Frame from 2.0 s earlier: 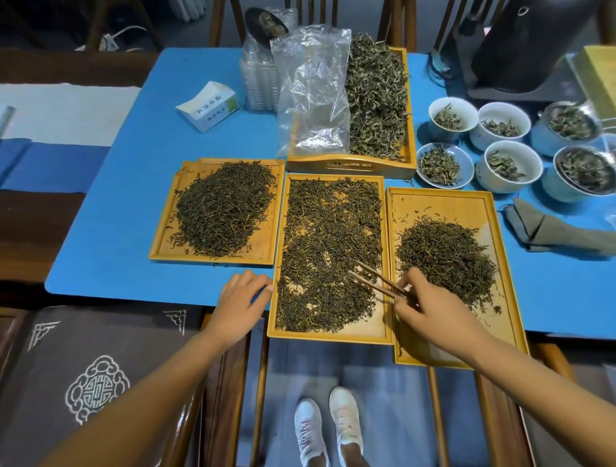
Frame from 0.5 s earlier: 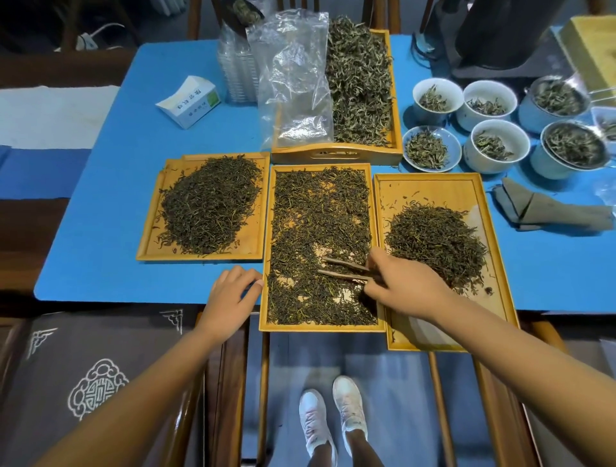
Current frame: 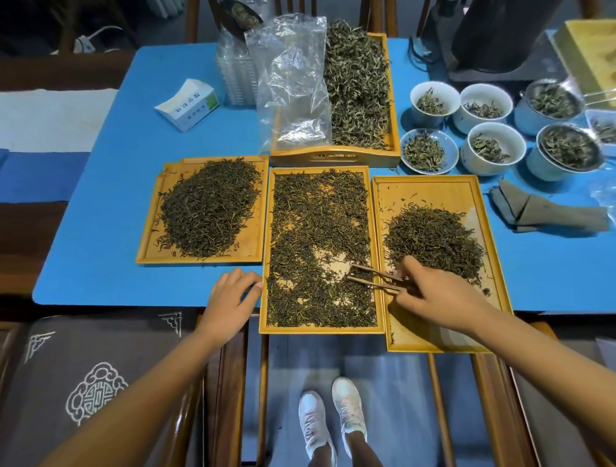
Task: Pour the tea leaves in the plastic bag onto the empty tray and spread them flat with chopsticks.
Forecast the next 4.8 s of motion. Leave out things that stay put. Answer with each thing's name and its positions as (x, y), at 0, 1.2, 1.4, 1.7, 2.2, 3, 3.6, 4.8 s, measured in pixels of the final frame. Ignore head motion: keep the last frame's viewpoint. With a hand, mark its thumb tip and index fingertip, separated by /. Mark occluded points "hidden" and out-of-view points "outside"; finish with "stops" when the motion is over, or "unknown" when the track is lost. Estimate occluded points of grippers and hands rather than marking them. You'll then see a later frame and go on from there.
wooden tea tongs: (385, 280) (378, 261) (373, 269) (371, 275) (373, 274) (383, 268) (467, 261) (456, 323)
left hand: (261, 282)/(262, 290) (259, 283)/(262, 289) (259, 283)/(262, 290) (259, 283)/(262, 290) (260, 283)/(261, 292) (258, 278)/(256, 292) (371, 318)/(363, 300) (400, 352)/(382, 297)
right hand: (392, 290)/(399, 276) (382, 271)/(390, 265) (379, 279)/(387, 273) (377, 284)/(383, 277) (379, 284)/(386, 273) (390, 278)/(397, 272) (470, 277)/(479, 264) (470, 335)/(467, 320)

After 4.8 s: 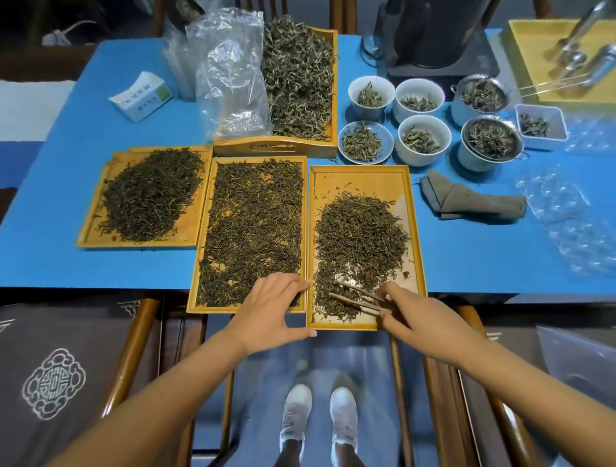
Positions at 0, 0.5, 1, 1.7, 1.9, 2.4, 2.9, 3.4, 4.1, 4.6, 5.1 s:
wooden tea tongs: (368, 301) (374, 270) (359, 247) (366, 208) (388, 220) (400, 207) (391, 204) (356, 198) (404, 209) (407, 219) (364, 189)
right hand: (378, 312)/(379, 298) (380, 283)/(384, 272) (366, 256)/(372, 250) (369, 219)/(376, 212) (392, 233)/(399, 223) (402, 217)/(410, 214) (393, 213)/(402, 211) (355, 204)/(363, 201) (404, 217)/(413, 216) (410, 228)/(417, 227) (365, 197)/(374, 197)

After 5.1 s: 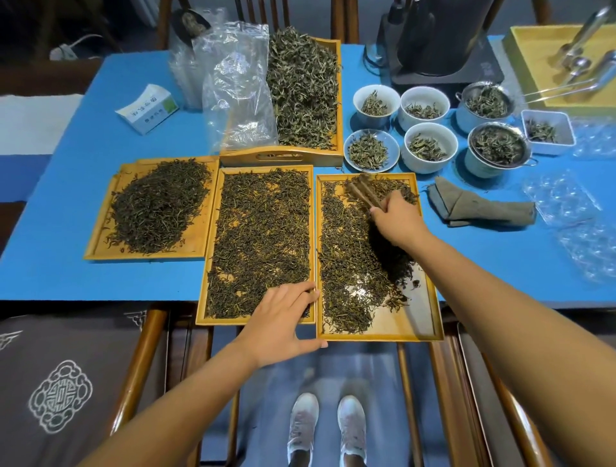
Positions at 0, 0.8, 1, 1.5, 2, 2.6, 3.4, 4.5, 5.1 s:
wooden tea tongs: (372, 197) (385, 238) (394, 252) (417, 294) (425, 312) (388, 266) (379, 293) (454, 289) (460, 301)
right hand: (372, 206)/(382, 205) (387, 248)/(395, 244) (397, 262)/(405, 258) (431, 303)/(432, 296) (442, 326)/(439, 315) (395, 276)/(396, 265) (385, 300)/(386, 288) (462, 301)/(465, 292) (471, 312)/(471, 298)

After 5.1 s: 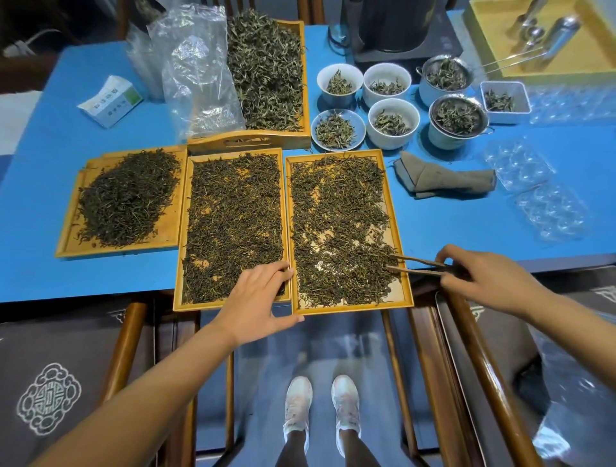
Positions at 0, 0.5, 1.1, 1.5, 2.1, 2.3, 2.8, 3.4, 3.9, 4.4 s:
wooden tea tongs: (426, 267) (424, 287) (421, 286) (412, 280) (413, 254) (408, 249) (387, 264) (367, 284) (392, 238) (405, 216)
right hand: (436, 276)/(436, 262) (436, 292)/(435, 279) (436, 295)/(433, 282) (425, 288)/(423, 274) (421, 262)/(424, 254) (415, 258)/(419, 250) (396, 271)/(396, 260) (378, 289)/(377, 276) (399, 247)/(402, 241) (410, 226)/(414, 222)

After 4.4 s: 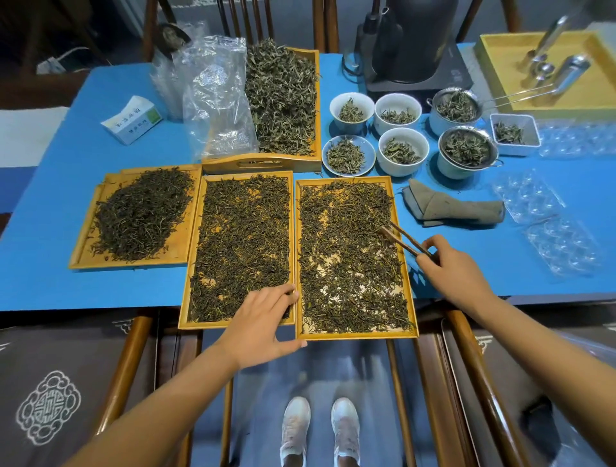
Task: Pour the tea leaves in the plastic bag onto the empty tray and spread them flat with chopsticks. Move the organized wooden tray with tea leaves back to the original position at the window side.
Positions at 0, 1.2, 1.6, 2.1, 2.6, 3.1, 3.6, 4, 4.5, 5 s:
wooden tea tongs: (412, 245) (452, 221) (451, 230) stops
rectangular wooden tray of tea leaves: (243, 247) (243, 247) (243, 247) (243, 247) (243, 247) (243, 247) (242, 258) (244, 257) (243, 262) (236, 257)
left hand: (307, 342)/(296, 296) (312, 338)/(298, 292) (283, 306)/(272, 271) (199, 279)/(185, 262) (187, 285)/(187, 272) (185, 277)/(196, 271) (182, 289)/(189, 277) (186, 281)/(191, 273) (184, 287)/(192, 279) (169, 285)/(177, 277)
right hand: (417, 255)/(421, 251) (446, 224)/(460, 228) (424, 234)/(433, 224) (409, 286)/(416, 266) (397, 290)/(401, 272) (405, 283)/(393, 265) (407, 280)/(397, 262) (404, 278)/(391, 267) (408, 283)/(395, 269) (418, 283)/(408, 269)

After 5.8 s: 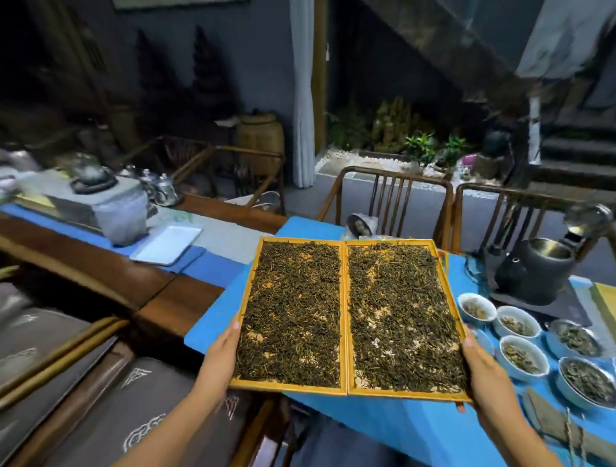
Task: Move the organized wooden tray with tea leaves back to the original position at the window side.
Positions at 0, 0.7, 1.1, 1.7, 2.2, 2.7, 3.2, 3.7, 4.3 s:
rectangular wooden tray of tea leaves: (295, 312) outside hidden hidden hidden hidden hidden hidden hidden
rectangular wooden tray of tea leaves: (402, 316) (189, 350) outside hidden hidden hidden hidden hidden hidden
left hand: (238, 322)/(245, 317) outside unknown
right hand: (461, 344)/(451, 330) (243, 350)/(237, 342) outside unknown

